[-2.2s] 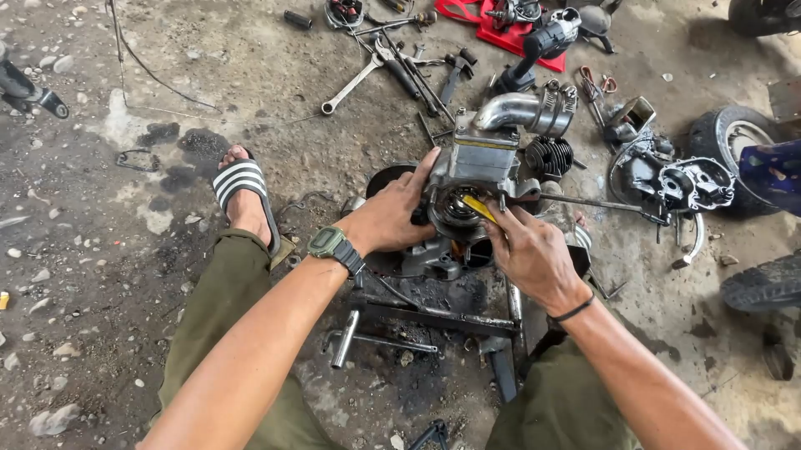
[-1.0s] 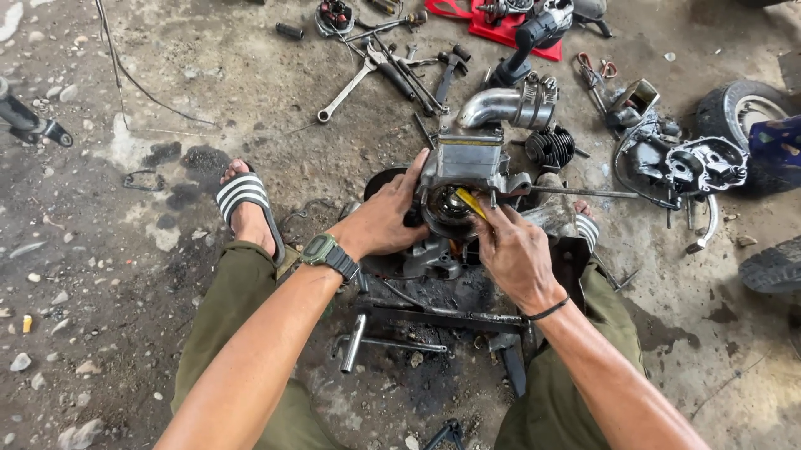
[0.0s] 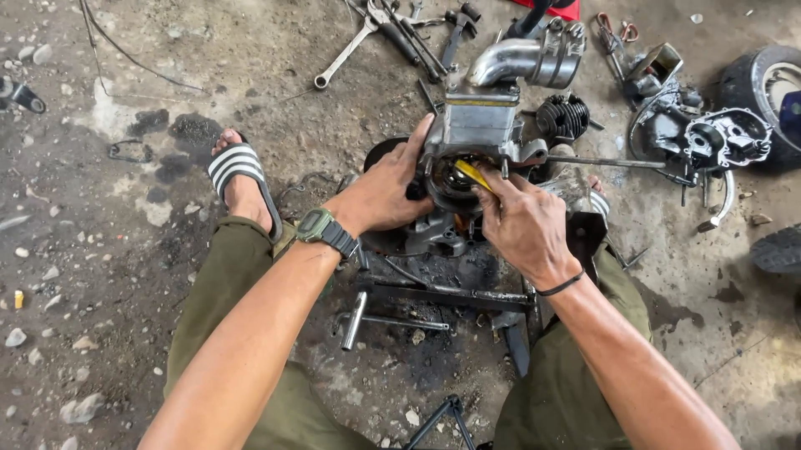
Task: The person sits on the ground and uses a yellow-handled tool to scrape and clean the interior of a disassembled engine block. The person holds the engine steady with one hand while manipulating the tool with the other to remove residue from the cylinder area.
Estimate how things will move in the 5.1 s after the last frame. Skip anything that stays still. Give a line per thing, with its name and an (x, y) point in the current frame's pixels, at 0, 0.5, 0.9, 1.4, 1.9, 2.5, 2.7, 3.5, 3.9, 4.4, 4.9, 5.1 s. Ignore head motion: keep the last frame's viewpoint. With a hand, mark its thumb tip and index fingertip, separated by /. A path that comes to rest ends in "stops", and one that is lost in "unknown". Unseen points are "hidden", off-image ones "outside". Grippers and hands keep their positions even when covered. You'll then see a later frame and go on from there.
yellow-handled utility knife: (476, 176) (471, 179) (475, 177) (485, 186) (471, 205) (468, 200) (464, 196) (453, 189) (445, 185) stops
metal engine block with chrome intake pipe: (471, 160) (468, 159) (466, 157) (471, 158) (471, 155) (468, 151) (467, 148) (467, 145) (464, 140) stops
right hand: (480, 188)/(476, 169) (481, 192)/(476, 176) (482, 187)/(476, 177) (485, 194)/(482, 180) (485, 216)/(480, 203) (478, 211)/(475, 197) (476, 208)/(472, 195) (463, 198)/(462, 186) (453, 196)/(454, 186) (446, 202)/(449, 191) (448, 195)/(451, 180) (448, 199)/(452, 185)

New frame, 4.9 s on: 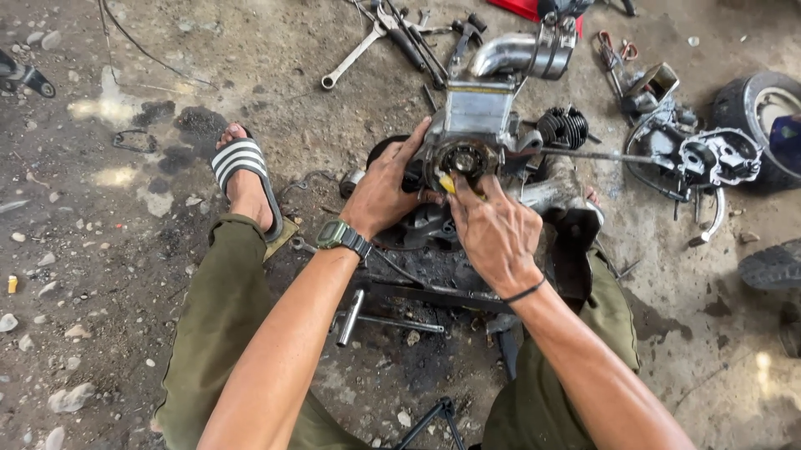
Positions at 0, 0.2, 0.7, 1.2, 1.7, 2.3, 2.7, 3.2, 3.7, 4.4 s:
yellow-handled utility knife: (449, 185) (450, 188) (452, 186) (453, 181) (453, 179) (454, 172) (461, 170) (500, 206) (537, 235) (454, 274)
left hand: (448, 201)/(426, 122) (448, 202)/(426, 121) (448, 200)/(427, 122) (447, 199)/(425, 123) (445, 197)/(423, 123) (444, 198)/(424, 121) (446, 199)/(427, 119) (459, 221)/(430, 117) (462, 169)/(433, 126) (466, 160)/(433, 131)
right hand: (453, 196)/(455, 181) (453, 200)/(456, 186) (456, 195)/(460, 185) (456, 190)/(459, 174) (455, 190)/(457, 167) (456, 182)/(462, 163) (462, 181)/(467, 159) (494, 217)/(499, 179) (543, 241)/(522, 234) (486, 249)/(463, 254)

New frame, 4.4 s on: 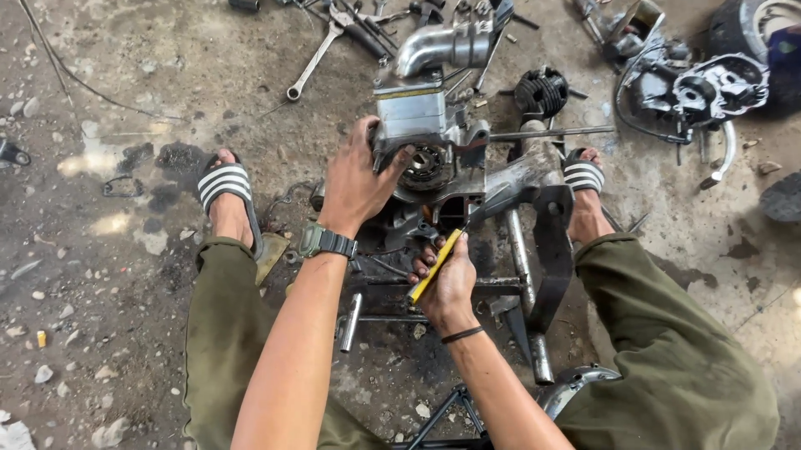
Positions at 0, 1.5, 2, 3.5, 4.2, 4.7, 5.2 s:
yellow-handled utility knife: (436, 265) (458, 170) stops
left hand: (417, 152)/(383, 127) (434, 152)/(392, 102) (427, 142)/(393, 102) (433, 139)/(392, 103) (421, 139)/(392, 102) (426, 140)/(393, 106) (432, 141)/(393, 103)
right hand: (464, 235)/(440, 244) (456, 181)/(463, 153) (454, 179)/(464, 155) (450, 172)/(460, 151) stops

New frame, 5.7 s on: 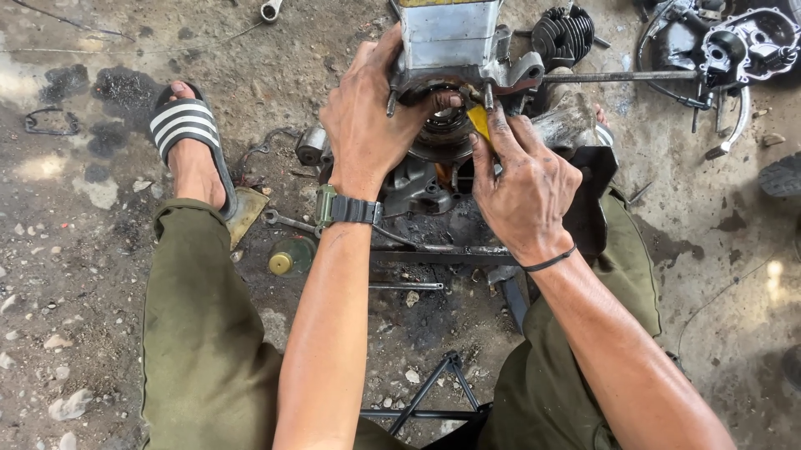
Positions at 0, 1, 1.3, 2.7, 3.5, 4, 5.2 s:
left hand: (452, 86)/(407, 23) (454, 95)/(404, 31) (448, 92)/(405, 33) (430, 92)/(406, 32) (446, 95)/(403, 31) (436, 87)/(398, 29) (447, 91)/(401, 29)
right hand: (477, 133)/(489, 109) (475, 134)/(504, 131) stops

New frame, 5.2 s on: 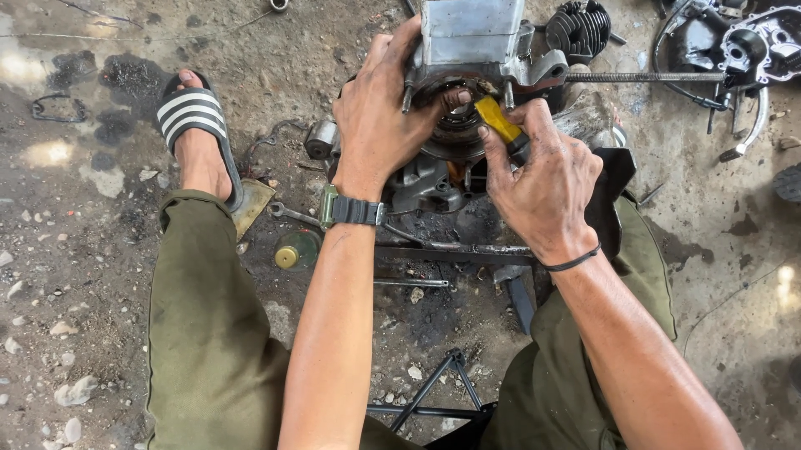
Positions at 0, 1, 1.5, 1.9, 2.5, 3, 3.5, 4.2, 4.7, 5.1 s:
left hand: (463, 86)/(418, 21) (451, 87)/(420, 25) (478, 82)/(422, 22) (453, 88)/(421, 21) (468, 80)/(423, 23) (452, 89)/(421, 21) (455, 77)/(424, 26) (464, 79)/(421, 26) (488, 88)/(417, 29) (461, 81)/(417, 35)

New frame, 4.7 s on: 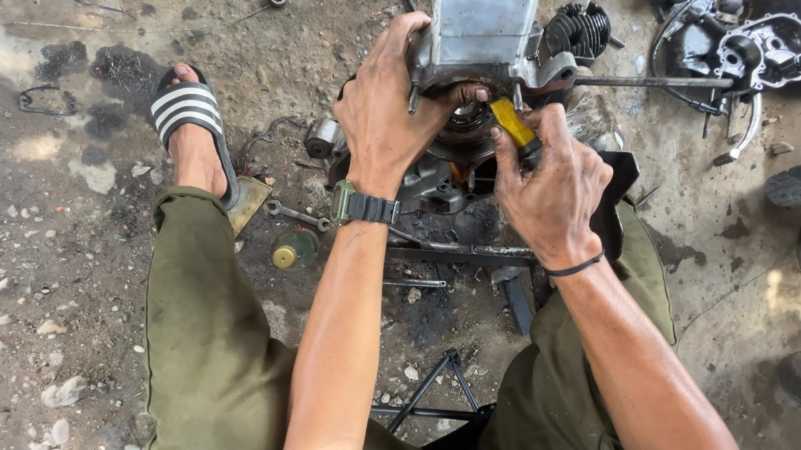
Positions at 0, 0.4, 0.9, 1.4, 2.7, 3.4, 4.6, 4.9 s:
left hand: (495, 89)/(424, 27) (466, 81)/(424, 33) (485, 92)/(420, 35) (484, 89)/(424, 40) (449, 85)/(409, 8) (481, 77)/(406, 25) (480, 88)/(414, 40) (481, 76)/(413, 35)
right hand: (498, 127)/(529, 135) (490, 124)/(521, 133) (491, 125)/(522, 133) (491, 126)/(523, 131) (485, 120)/(517, 127) (491, 112)/(521, 119) (490, 122)/(518, 126) (492, 119)/(520, 124)

